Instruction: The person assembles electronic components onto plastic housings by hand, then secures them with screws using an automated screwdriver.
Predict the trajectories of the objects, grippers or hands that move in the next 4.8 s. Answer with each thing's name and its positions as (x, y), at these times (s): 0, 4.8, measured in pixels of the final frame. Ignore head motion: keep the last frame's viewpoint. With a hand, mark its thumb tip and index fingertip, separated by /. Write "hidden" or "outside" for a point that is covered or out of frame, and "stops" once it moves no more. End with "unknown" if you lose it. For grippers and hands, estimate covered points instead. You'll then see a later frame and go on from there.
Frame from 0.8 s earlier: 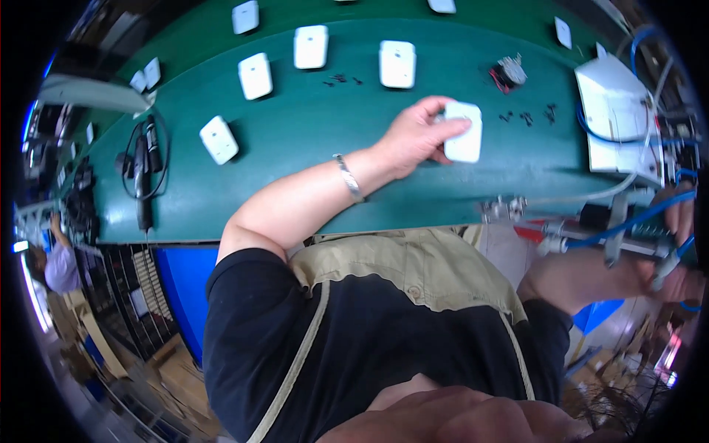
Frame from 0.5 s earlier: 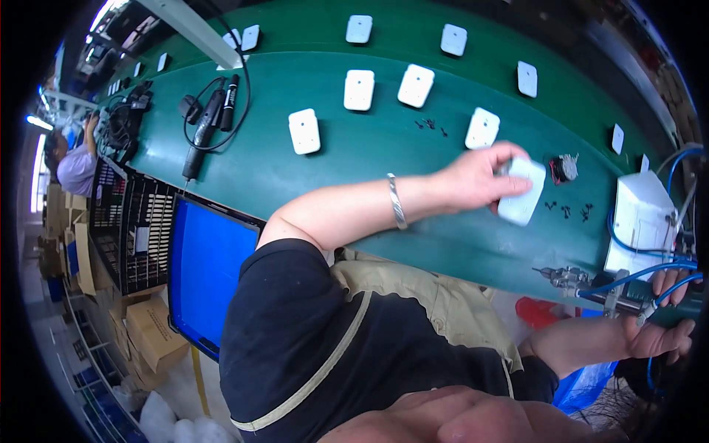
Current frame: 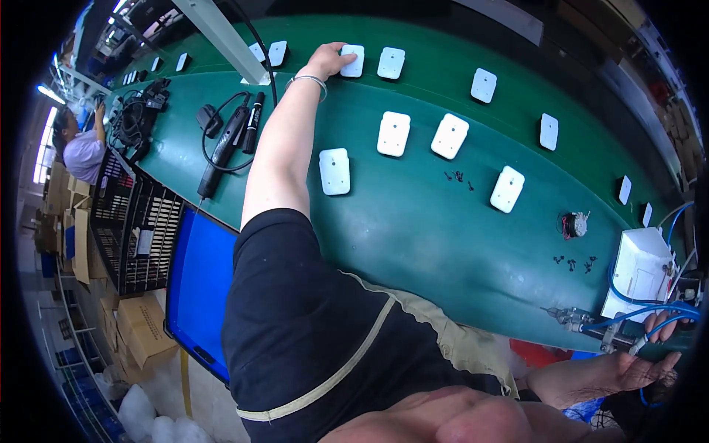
white plastic housing: (351, 61) (264, 49)
white plastic housing: (391, 63) (530, 285)
left hand: (362, 58)/(351, 47) (535, 283)/(537, 271)

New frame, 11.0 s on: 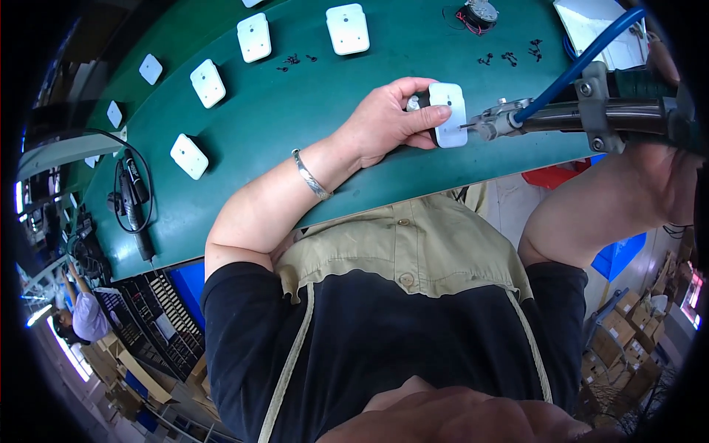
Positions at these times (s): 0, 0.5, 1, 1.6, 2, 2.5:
white plastic housing: (448, 115) (448, 112) (423, 94) (188, 37) (176, 42) (176, 42)
automatic screwdriver with blue hose: hidden hidden hidden (611, 127) (599, 104) (609, 117)
left hand: (453, 111)/(450, 92) (453, 106)/(457, 93) (431, 82)/(431, 66) (197, 25)/(189, 27) outside outside

